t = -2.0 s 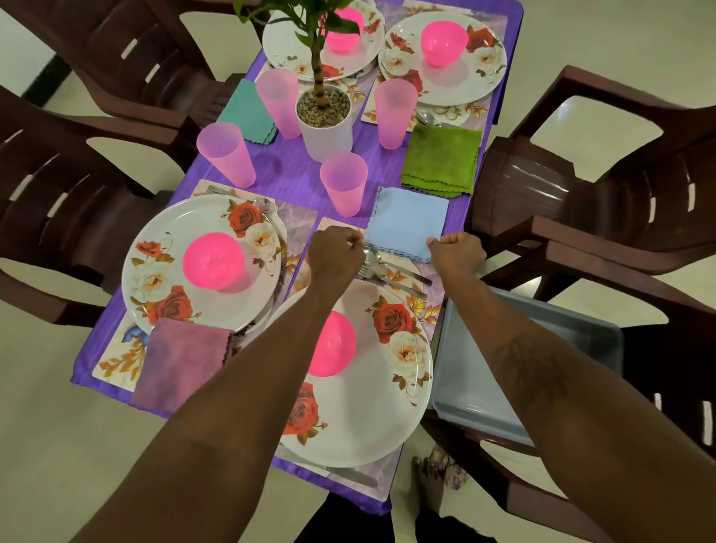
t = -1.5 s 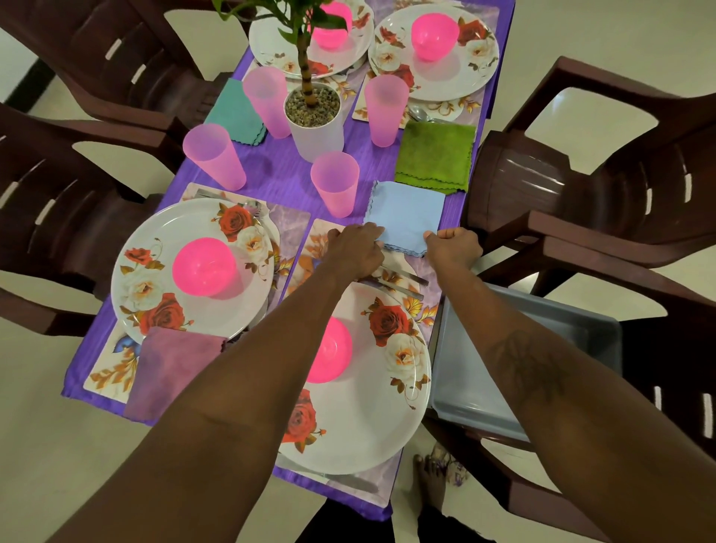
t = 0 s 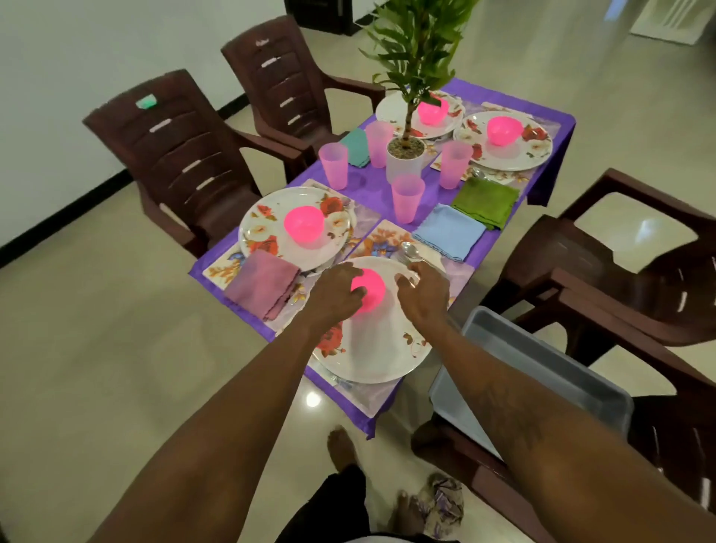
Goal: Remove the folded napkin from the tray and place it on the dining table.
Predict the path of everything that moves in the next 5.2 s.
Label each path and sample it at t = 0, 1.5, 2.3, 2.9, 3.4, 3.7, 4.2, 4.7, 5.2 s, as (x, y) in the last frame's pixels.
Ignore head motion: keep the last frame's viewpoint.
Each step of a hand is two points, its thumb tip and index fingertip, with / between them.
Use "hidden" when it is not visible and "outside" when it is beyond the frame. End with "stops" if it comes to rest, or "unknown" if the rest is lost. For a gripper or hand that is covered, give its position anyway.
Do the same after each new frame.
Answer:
mauve pink folded napkin: (262, 283) (263, 281) (246, 231) (222, 254) (219, 246) (216, 253) (218, 257) (227, 261) (232, 267)
steel table knife: hidden hidden (238, 270) (234, 274) (226, 282) (215, 279) (209, 276) stops
left hand: (362, 291)/(358, 274) (248, 266)/(246, 266) (231, 218)/(236, 216) (232, 225)/(245, 235) (230, 223)/(241, 229) (230, 224)/(241, 232) (228, 230)/(236, 238) (240, 235)/(244, 243) (241, 238)/(238, 240)
right hand: (397, 276)/(405, 271) (274, 266)/(282, 275) (262, 297)/(263, 289) (243, 290)/(248, 293) (234, 296)/(239, 295) (230, 293)/(237, 294) (227, 292)/(234, 294) (222, 290)/(228, 293) (251, 274)/(263, 275)

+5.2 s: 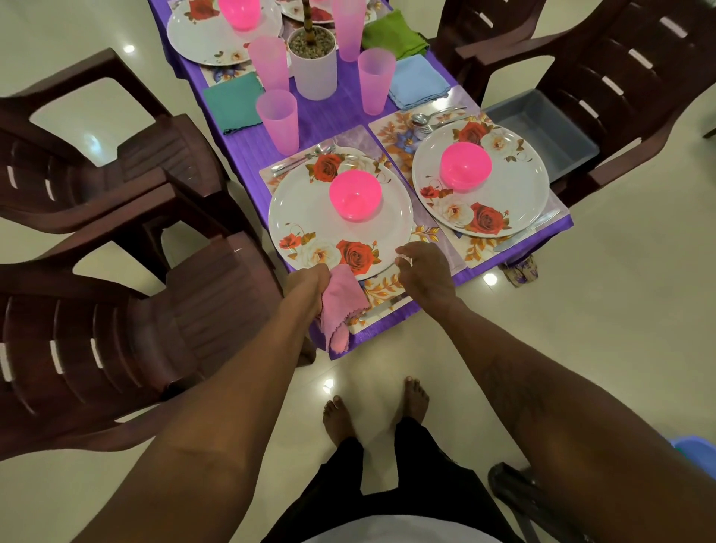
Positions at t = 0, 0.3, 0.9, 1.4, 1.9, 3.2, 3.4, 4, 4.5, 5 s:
mauve pink folded napkin: (342, 303) (344, 309) (348, 323) (312, 336) (320, 334) (262, 227) (267, 226) (265, 225) (262, 220) (262, 213)
white floral plate: (341, 217) (346, 222) (356, 233) stops
small pink bowl: (356, 195) (360, 200) (372, 210) stops
left hand: (324, 268)/(320, 277) (324, 273)/(322, 278) (334, 288)/(333, 295) (317, 299)/(313, 306) (321, 295)/(305, 302) (273, 193)/(257, 186) (280, 197)/(260, 184) (282, 196)/(259, 179) (278, 192)/(258, 174) (274, 183)/(260, 178)
right hand: (402, 261)/(402, 252) (405, 263)/(407, 257) (412, 276)/(416, 270) (379, 294)/(387, 298) (347, 328)/(357, 327) (371, 314)/(380, 321) (361, 309)/(377, 320) (361, 309)/(378, 326) (367, 311)/(374, 321) (372, 314)/(378, 323)

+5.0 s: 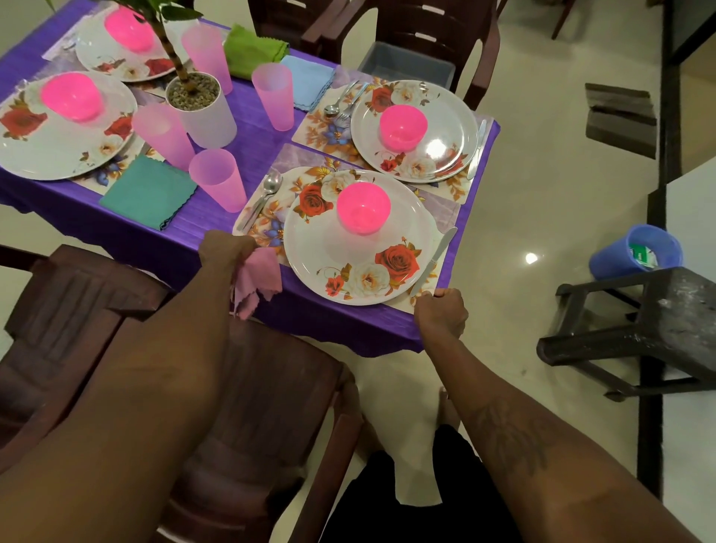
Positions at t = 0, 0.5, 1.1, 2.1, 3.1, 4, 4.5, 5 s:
mauve pink folded napkin: (258, 278) (258, 266) (253, 278) (247, 294) (291, 306) (306, 273) (310, 237) (298, 197)
small pink bowl: (364, 207) (364, 207) (364, 207) (364, 207) (364, 212) (362, 211) (362, 240) (364, 253)
floral placemat: (347, 232) (347, 233) (345, 241) (342, 246) (348, 244) stops
left hand: (252, 243)/(232, 247) (243, 237)/(233, 239) (235, 249)/(225, 245) (240, 257)/(229, 255) (299, 266)/(274, 267) (312, 221)/(297, 242) (303, 202)/(298, 223) (277, 180)/(291, 179)
right hand: (426, 291)/(437, 294) (427, 292)/(436, 294) (427, 302)/(436, 303) (428, 304)/(432, 306) (401, 282)/(402, 272) (368, 259)/(374, 230) (372, 278)/(370, 259) (324, 170)/(310, 190)

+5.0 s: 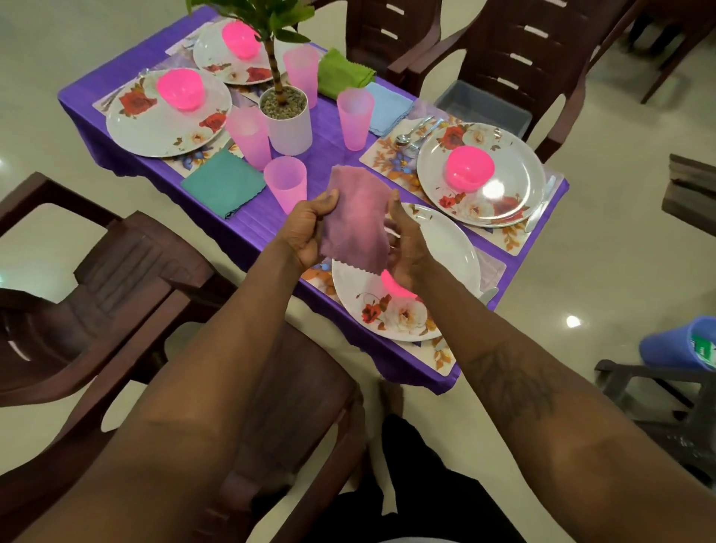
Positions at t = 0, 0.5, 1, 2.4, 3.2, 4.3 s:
mauve pink folded napkin: (357, 217) (374, 191) (373, 178) (381, 171) (387, 194) (286, 199)
steel spoon and fork: (327, 209) (329, 193) (322, 207) (321, 175) (360, 167) (252, 173)
pink plastic tumbler: (288, 183) (288, 183) (288, 183) (304, 169) (355, 164) (356, 168)
left hand: (341, 198)/(354, 199) (326, 207)/(328, 212) (311, 232)/(306, 234) (304, 193)/(303, 178) (345, 186)/(338, 152) (266, 190)/(260, 194)
right hand: (388, 198)/(369, 212) (385, 178)/(382, 180) (380, 172)/(380, 167) (394, 176)/(390, 172) (400, 200)/(398, 199) (304, 212)/(310, 216)

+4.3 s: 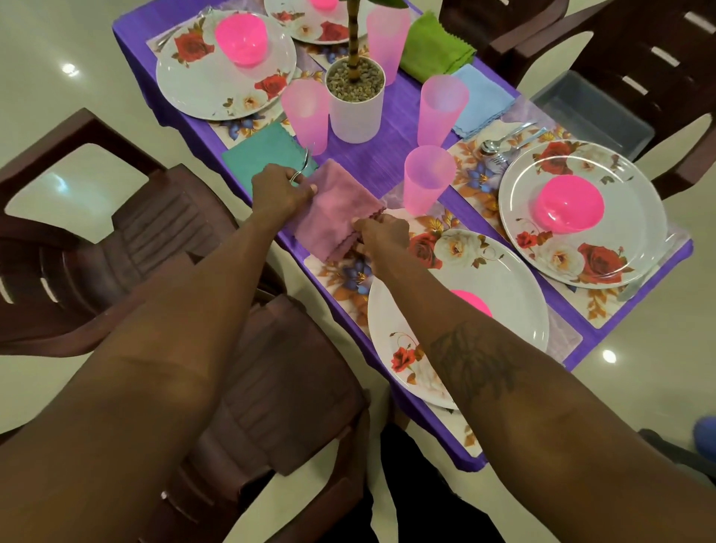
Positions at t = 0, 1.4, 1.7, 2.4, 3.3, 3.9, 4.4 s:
mauve pink folded napkin: (333, 209) (320, 200) stops
steel spoon and fork: (300, 170) hidden (350, 204) (355, 216) (362, 241) (368, 241) (346, 264)
right hand: (352, 221)/(358, 227) (370, 248)/(370, 247) (364, 229)/(360, 236) (359, 230)/(358, 231) (381, 240)/(399, 227) (387, 243)/(383, 226) (354, 219)/(347, 210)

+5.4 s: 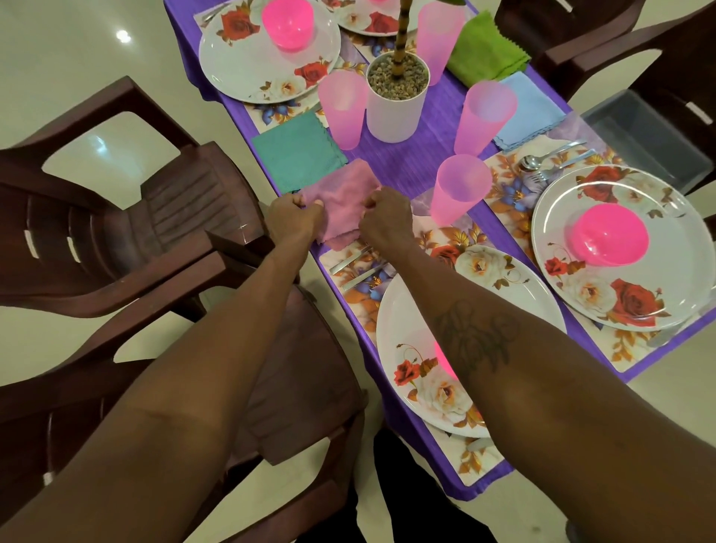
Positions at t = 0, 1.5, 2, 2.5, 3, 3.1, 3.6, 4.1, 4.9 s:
left hand: (316, 204)/(310, 213) (330, 315)/(328, 275) (248, 456)/(252, 397) (44, 529)/(50, 457) outside outside outside outside (11, 32)/(49, 23)
right hand: (373, 219)/(370, 215) (348, 326)/(368, 297) (265, 461)/(298, 424) (60, 539)/(100, 499) outside outside outside outside (22, 33)/(29, 45)

